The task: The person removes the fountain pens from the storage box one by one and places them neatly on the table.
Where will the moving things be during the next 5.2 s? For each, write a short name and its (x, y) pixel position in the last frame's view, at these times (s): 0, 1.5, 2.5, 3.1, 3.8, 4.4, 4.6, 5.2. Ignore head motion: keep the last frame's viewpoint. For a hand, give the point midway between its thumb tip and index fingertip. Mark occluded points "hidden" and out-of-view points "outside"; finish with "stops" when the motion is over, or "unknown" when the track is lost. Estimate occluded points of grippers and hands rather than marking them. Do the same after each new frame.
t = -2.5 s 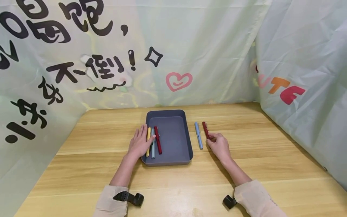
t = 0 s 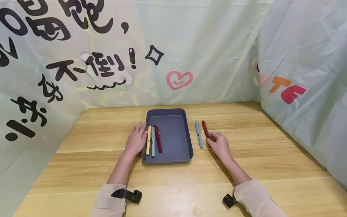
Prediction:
right hand: (211, 137) (193, 132) (160, 139) (160, 141) (164, 140) (165, 139) stops

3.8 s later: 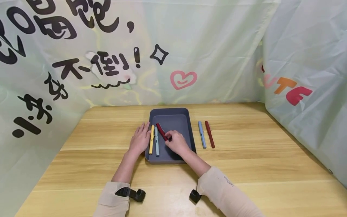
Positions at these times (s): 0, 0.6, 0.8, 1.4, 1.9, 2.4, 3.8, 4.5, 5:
dark red fountain pen: (163, 134) (164, 135) (164, 135) (166, 134) (166, 132) (172, 128) (206, 123) (218, 126) (218, 129)
right hand: (168, 140) (168, 139) (169, 139) (170, 137) (170, 136) (178, 134) (213, 129) (224, 131) (225, 134)

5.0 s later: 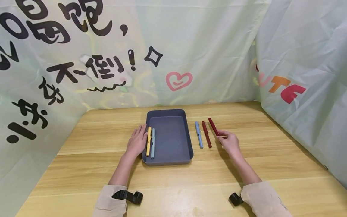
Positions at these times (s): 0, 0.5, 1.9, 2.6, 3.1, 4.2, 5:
right hand: (221, 134) (221, 135) (220, 137) (219, 138) (219, 138) (220, 135) (202, 132)

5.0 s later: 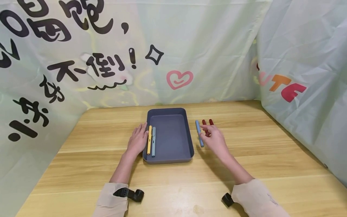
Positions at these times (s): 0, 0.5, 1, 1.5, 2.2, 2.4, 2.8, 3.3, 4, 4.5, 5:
gray-green fountain pen: (153, 142) (153, 142) (153, 142) (153, 141) (155, 141) (154, 141) (156, 141) (160, 139) (159, 138) stops
right hand: (203, 131) (177, 133) (159, 137) (156, 142) (158, 143) (157, 143) (155, 145) (162, 142) stops

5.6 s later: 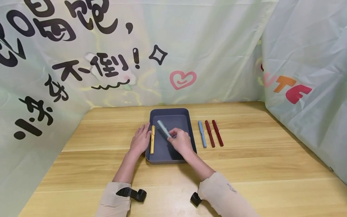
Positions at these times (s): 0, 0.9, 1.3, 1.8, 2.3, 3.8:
gray-green fountain pen: (166, 132) (178, 129) (187, 128) (201, 127) (215, 124) (226, 130)
right hand: (171, 137) (184, 135) (192, 135) (206, 133) (221, 131) (232, 134)

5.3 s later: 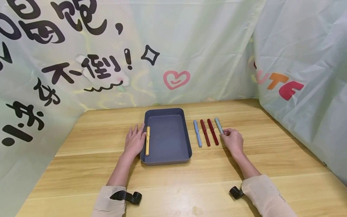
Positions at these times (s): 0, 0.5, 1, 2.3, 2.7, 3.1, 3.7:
right hand: (225, 133) (226, 133) (225, 133) (226, 132) (226, 131) (221, 127) (195, 129)

